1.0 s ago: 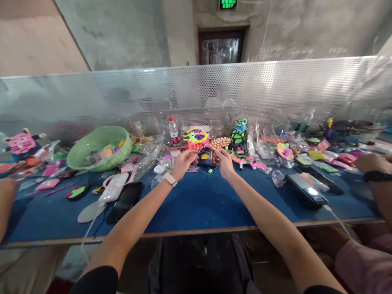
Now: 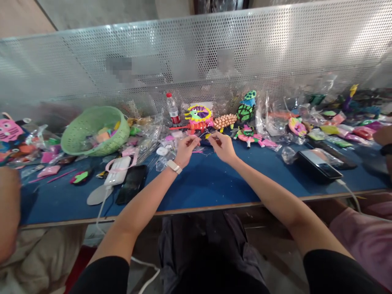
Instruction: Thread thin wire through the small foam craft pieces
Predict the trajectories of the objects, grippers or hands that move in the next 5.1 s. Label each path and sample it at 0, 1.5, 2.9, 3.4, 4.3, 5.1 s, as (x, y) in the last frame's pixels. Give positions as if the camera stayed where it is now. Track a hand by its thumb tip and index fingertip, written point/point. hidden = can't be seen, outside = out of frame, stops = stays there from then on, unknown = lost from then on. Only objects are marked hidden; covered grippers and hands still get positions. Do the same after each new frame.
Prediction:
thin wire loop: (204, 145) (206, 151) (206, 154) (207, 151) (206, 150) (205, 154)
left hand: (200, 138)/(200, 142) (206, 139)/(203, 145) (204, 142)/(206, 141) (208, 143)/(205, 141) (207, 140)/(203, 147) (202, 143)/(207, 140)

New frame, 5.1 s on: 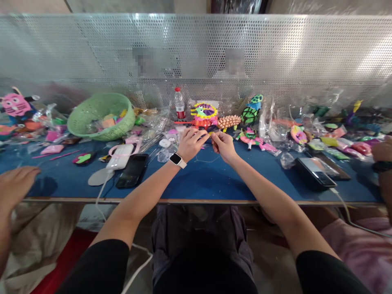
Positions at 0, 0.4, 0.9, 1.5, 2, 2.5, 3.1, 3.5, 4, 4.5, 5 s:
left hand: (205, 139)/(210, 137) (206, 138)/(209, 138) (209, 137)/(208, 139) (210, 139)/(209, 138) (209, 140)/(209, 140) (207, 139)/(210, 138) (210, 137)/(210, 140) (207, 137)/(208, 138) (209, 135)/(209, 139) (210, 140)/(208, 145) (209, 139)/(208, 139)

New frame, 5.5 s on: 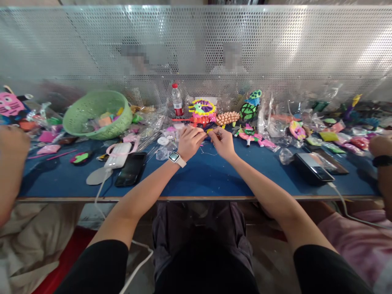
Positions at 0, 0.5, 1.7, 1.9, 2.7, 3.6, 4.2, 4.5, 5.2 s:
left hand: (206, 136)/(206, 136) (208, 135)/(206, 135) (210, 131)/(203, 136) (210, 131)/(202, 136) (208, 131)/(199, 138) (202, 125)/(196, 135) (203, 129)/(201, 135) (202, 129)/(203, 131) (203, 130)/(206, 130)

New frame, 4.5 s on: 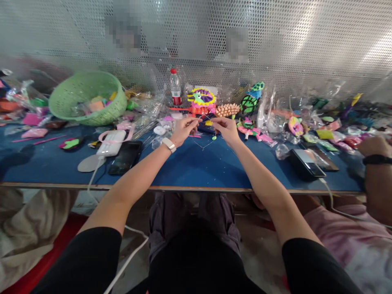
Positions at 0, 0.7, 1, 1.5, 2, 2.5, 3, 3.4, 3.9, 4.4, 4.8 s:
thin wire loop: (203, 134) (204, 137) (204, 140) (201, 141) (201, 140) (200, 144) (203, 149) stops
left hand: (200, 120)/(201, 122) (201, 121)/(204, 121) (202, 119)/(203, 123) (203, 120)/(201, 126) (200, 121)/(200, 126) (198, 127)/(195, 132) (204, 135)/(201, 137) (201, 135)/(197, 132) (158, 120)/(161, 116) (154, 129)/(152, 124) (152, 127)/(154, 124)
right hand: (209, 122)/(209, 122) (208, 121)/(210, 125) (205, 124)/(207, 127) (203, 128)/(205, 129) (203, 129)/(204, 131) (222, 139)/(226, 139) (229, 144)/(230, 144) (228, 143)/(230, 146) (227, 143)/(229, 145) (219, 132)/(218, 133) (216, 129)/(213, 131)

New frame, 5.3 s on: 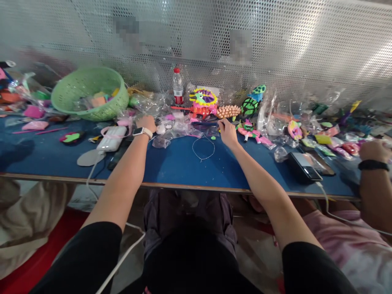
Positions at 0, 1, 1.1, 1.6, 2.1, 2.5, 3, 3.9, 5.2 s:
dark blue cutting pliers: (208, 124) (227, 92) (235, 94) (229, 107) (224, 111) (243, 108) (207, 119) (216, 117) (208, 124)
straight thin wire: hidden hidden (168, 95) (188, 107) (204, 122) (205, 119) (196, 116) (203, 121) (193, 127)
small crumpled clear plastic bag: (161, 141) (167, 151) (167, 152) (154, 146) stops
right hand: (220, 123)/(215, 126) (216, 117)/(215, 114) (219, 118)/(218, 115) (218, 114)/(216, 112) (214, 117)/(215, 107) (239, 104)/(231, 103) (208, 122)/(210, 132) (213, 118)/(216, 128) (205, 124)/(209, 134)

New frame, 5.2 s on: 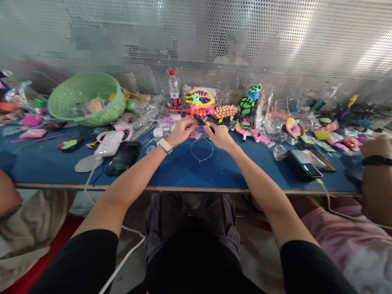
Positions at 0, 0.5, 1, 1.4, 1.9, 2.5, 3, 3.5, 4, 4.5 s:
straight thin wire: (190, 128) (182, 140) (185, 143) (184, 142) (184, 143) (185, 136) hidden hidden hidden hidden
left hand: (200, 123)/(199, 129) (195, 127)/(199, 117) (197, 129)/(200, 121) (198, 130)/(200, 120) (199, 131)/(201, 120) (194, 132)/(200, 116) (198, 126)/(195, 123) stops

